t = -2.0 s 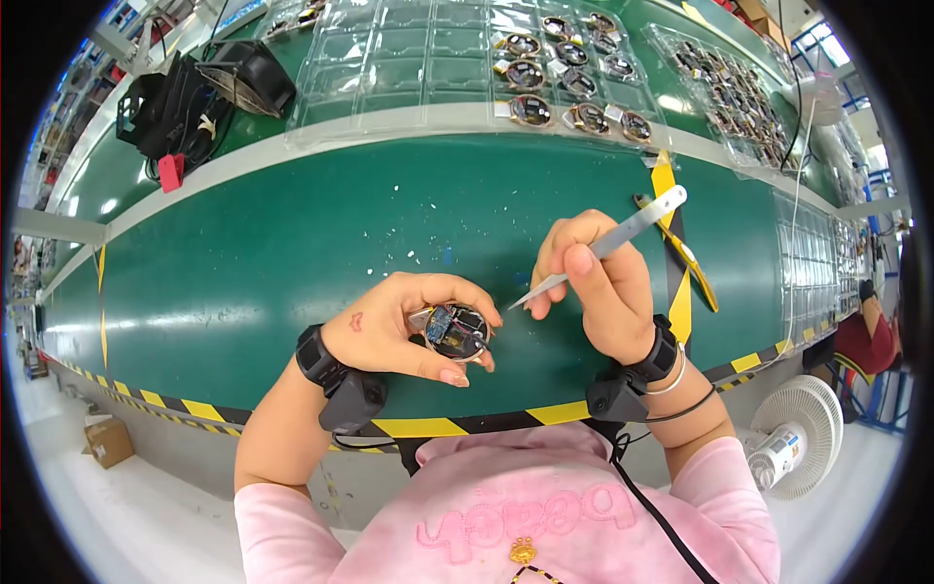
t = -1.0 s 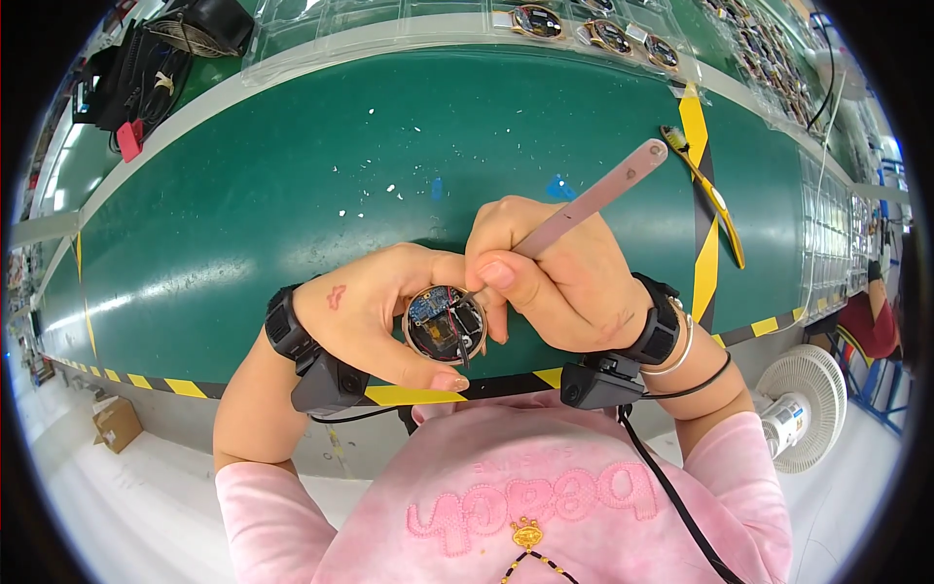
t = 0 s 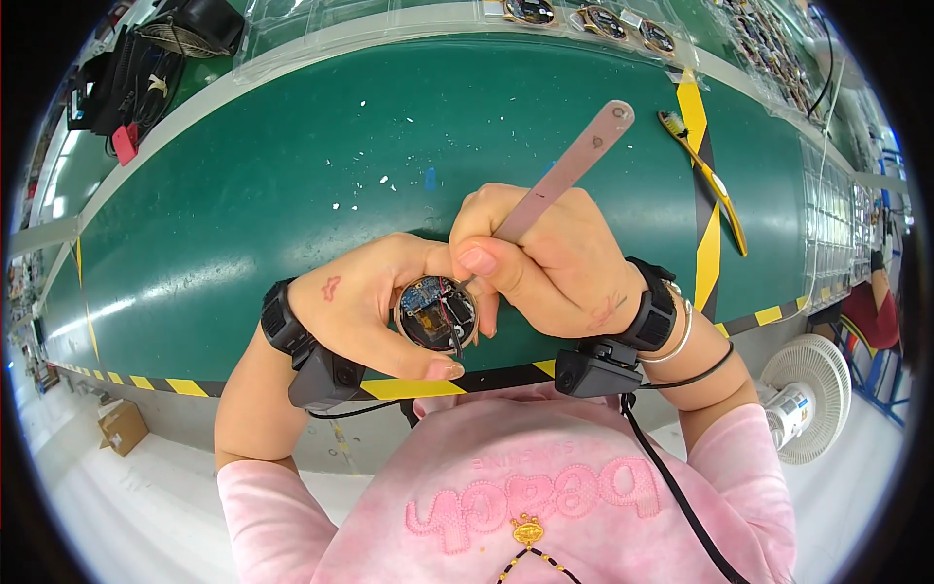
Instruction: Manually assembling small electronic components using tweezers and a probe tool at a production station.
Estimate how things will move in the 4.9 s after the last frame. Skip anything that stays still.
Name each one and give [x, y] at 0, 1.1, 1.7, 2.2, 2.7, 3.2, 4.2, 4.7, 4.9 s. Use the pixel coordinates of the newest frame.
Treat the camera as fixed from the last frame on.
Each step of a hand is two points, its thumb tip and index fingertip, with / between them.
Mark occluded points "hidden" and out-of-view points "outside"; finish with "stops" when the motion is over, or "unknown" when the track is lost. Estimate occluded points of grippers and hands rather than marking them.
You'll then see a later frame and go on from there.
open round smartwatch case: [436, 312] [438, 306] [439, 308] [440, 308] [439, 310] [437, 306] [426, 212] [436, 185] [448, 194]
metal tweezers: [543, 196] [571, 293] [580, 297] [581, 293] [580, 279] [577, 288] [495, 222] stops
yellow toothbrush: [711, 177] [711, 177] [711, 177] [711, 177] [711, 177] [711, 177] [710, 170] [710, 167] [597, 194]
left hand: [451, 377]/[481, 330] [458, 367]/[479, 316] [456, 364]/[475, 314] [458, 367]/[478, 318] [458, 370]/[476, 318] [457, 365]/[478, 318] [458, 263]/[460, 178] [463, 232]/[455, 155] [466, 241]/[468, 161]
right hand: [465, 249]/[468, 270] [473, 303]/[488, 295] [483, 315]/[501, 307] [478, 310]/[490, 295] [477, 307]/[490, 294] [475, 302]/[480, 292] [645, 142]/[642, 104] [715, 196]/[716, 179] [642, 207]/[628, 199]

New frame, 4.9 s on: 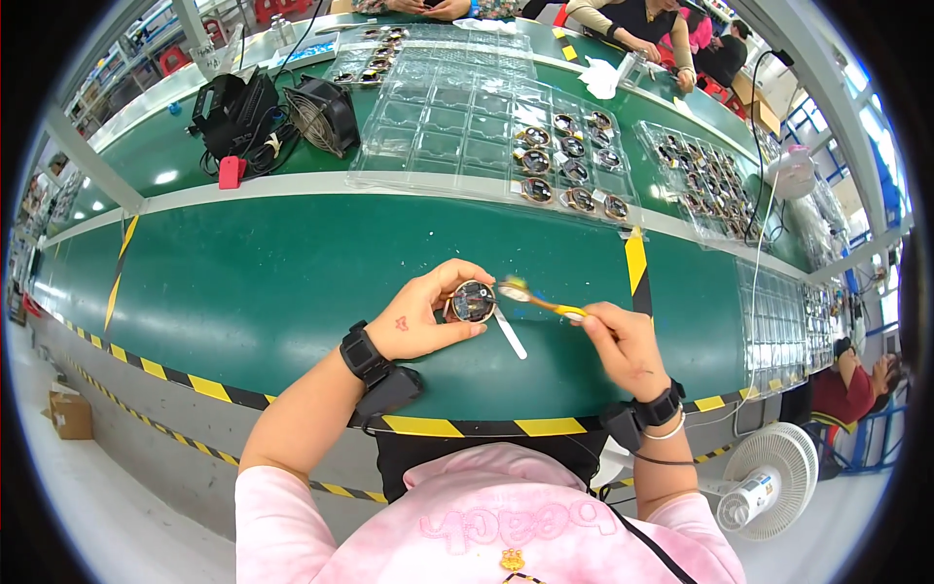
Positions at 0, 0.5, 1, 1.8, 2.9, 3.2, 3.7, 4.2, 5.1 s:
open round smartwatch case: [473, 301] [471, 306] [468, 301] [457, 302] [468, 324] [465, 324] [467, 325] [455, 305] [464, 316]
yellow toothbrush: [562, 310] [543, 305] [544, 308] [642, 305] stops
left hand: [479, 332]/[488, 283] [476, 336]/[485, 289] [476, 331]/[480, 285] [470, 328]/[469, 280] [457, 310]/[467, 317] [455, 310]/[462, 321] [460, 311]/[461, 325] [452, 295]/[461, 302] [466, 311]/[471, 316]
right hand: [590, 317]/[582, 314] [570, 307]/[573, 312] [560, 322]/[566, 330] [507, 313]/[507, 292] [477, 311]/[482, 301] [477, 313]/[484, 302] [478, 320]/[488, 313] [517, 282]/[520, 272] [512, 285]/[509, 274]

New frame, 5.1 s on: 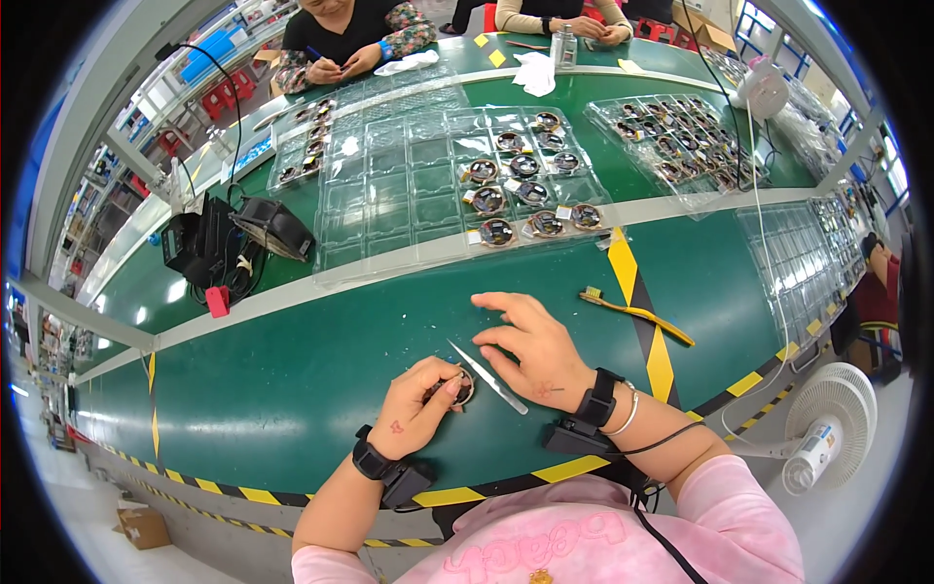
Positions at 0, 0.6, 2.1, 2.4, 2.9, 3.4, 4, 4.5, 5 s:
open round smartwatch case: [455, 387] [459, 394] [461, 391] [434, 363] [455, 378] [473, 421] [480, 437] [482, 460] [480, 458]
yellow toothbrush: [641, 312] [641, 312] [641, 312] [641, 312] [645, 309] [612, 352] [572, 386] [553, 409] [547, 410]
left hand: [455, 382]/[463, 384] [461, 390]/[466, 383] [456, 387]/[465, 363] [438, 376]/[442, 338] [459, 405]/[465, 350] [460, 451]/[490, 398] [468, 464]/[493, 408] [468, 484]/[500, 443] [468, 484]/[498, 434]
right hand: [492, 345]/[482, 337] [474, 382]/[466, 371] [476, 376]/[474, 368] [502, 336]/[500, 327] [652, 314]/[655, 302] [626, 343]/[623, 340] [592, 381]/[595, 365] [570, 404]/[585, 378] [577, 402]/[593, 379]

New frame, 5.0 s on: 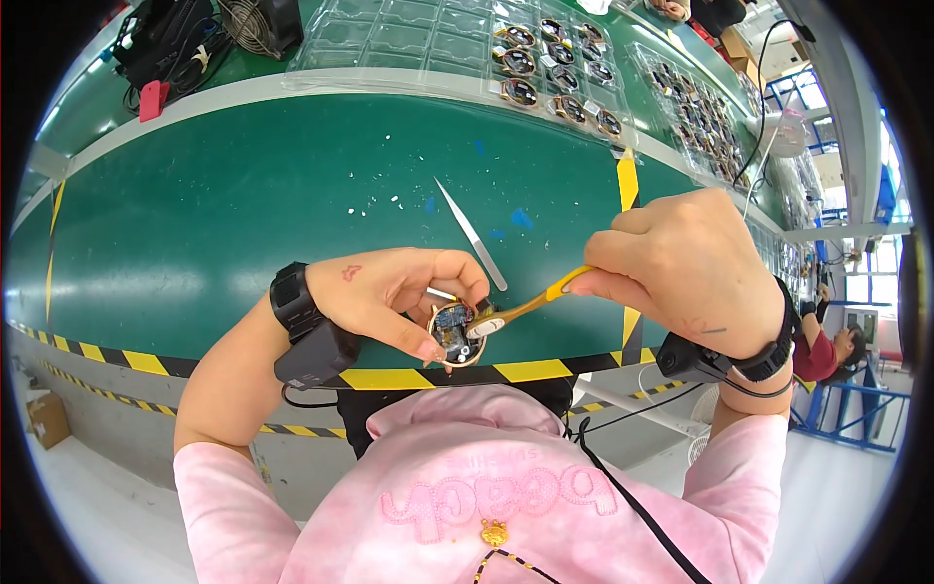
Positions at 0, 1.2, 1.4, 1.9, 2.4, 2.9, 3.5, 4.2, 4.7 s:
open round smartwatch case: [457, 333] [458, 305] [463, 290] [457, 249] [446, 234] [438, 228] [432, 224] [433, 233] [432, 239]
yellow toothbrush: [555, 291] [655, 201] [666, 211] [650, 214] stops
left hand: [439, 365]/[482, 307] [436, 344]/[470, 267] [444, 330]/[477, 256] [456, 289]/[464, 223] [447, 272]/[444, 208] [440, 265]/[435, 200] [434, 257]/[429, 194] [420, 244]/[426, 205] [417, 238]/[427, 208]
right hand: [598, 289]/[624, 269] [676, 210]/[689, 211] [677, 216]/[682, 216] [507, 199]/[501, 195] [478, 224]/[476, 221] [473, 235]/[467, 220] [469, 242]/[461, 224] [452, 249]/[450, 235] [451, 247]/[453, 230]

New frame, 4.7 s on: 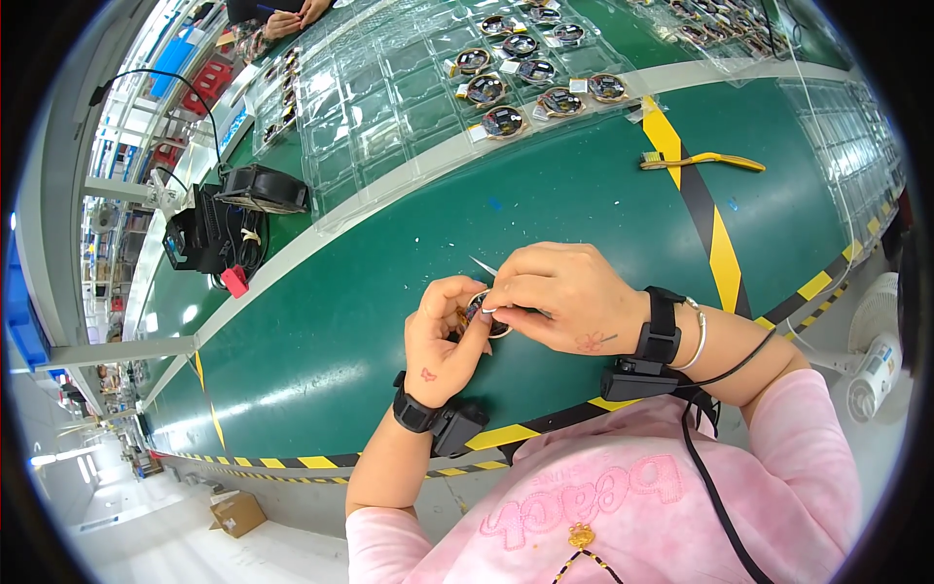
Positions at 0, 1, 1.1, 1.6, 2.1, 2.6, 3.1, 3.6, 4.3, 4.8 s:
left hand: [482, 310]/[476, 283] [482, 310]/[479, 287] [483, 310]/[480, 288] [481, 311]/[479, 287] [484, 311]/[485, 285] [487, 309]/[485, 283] [488, 308]/[489, 285] [485, 308]/[486, 289] [487, 308]/[490, 297] [490, 310]/[488, 302]
right hand: [505, 314]/[494, 305] [506, 305]/[497, 297] [505, 307]/[497, 298] [505, 303]/[500, 296] [511, 304]/[501, 297] [511, 300]/[506, 295] [514, 298]/[508, 294] [509, 298]/[502, 282] stops

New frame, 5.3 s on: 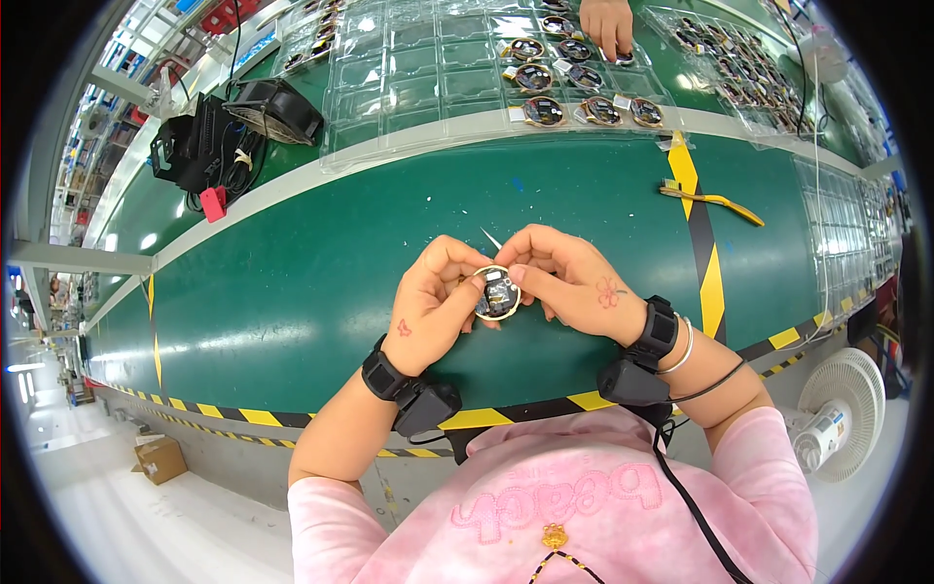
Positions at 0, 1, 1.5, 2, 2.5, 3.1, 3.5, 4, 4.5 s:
open round smartwatch case: [495, 292] [512, 301] [499, 315] [497, 317] [497, 320] [504, 333] [503, 339] [490, 343] [491, 341]
left hand: [477, 276]/[485, 265] [513, 340]/[519, 267] [507, 345]/[509, 278] [500, 353]/[505, 288] [503, 354]/[511, 292] [510, 365]/[525, 305] [510, 372]/[531, 311] [497, 372]/[512, 311] [495, 373]/[510, 313]
right hand: [510, 273]/[501, 265] [509, 286]/[511, 285] [499, 298]/[505, 293] [500, 305]/[510, 306] [496, 308]/[510, 307] [499, 323]/[518, 319] [499, 330]/[526, 325] [492, 319]/[519, 315] [487, 330]/[511, 324]

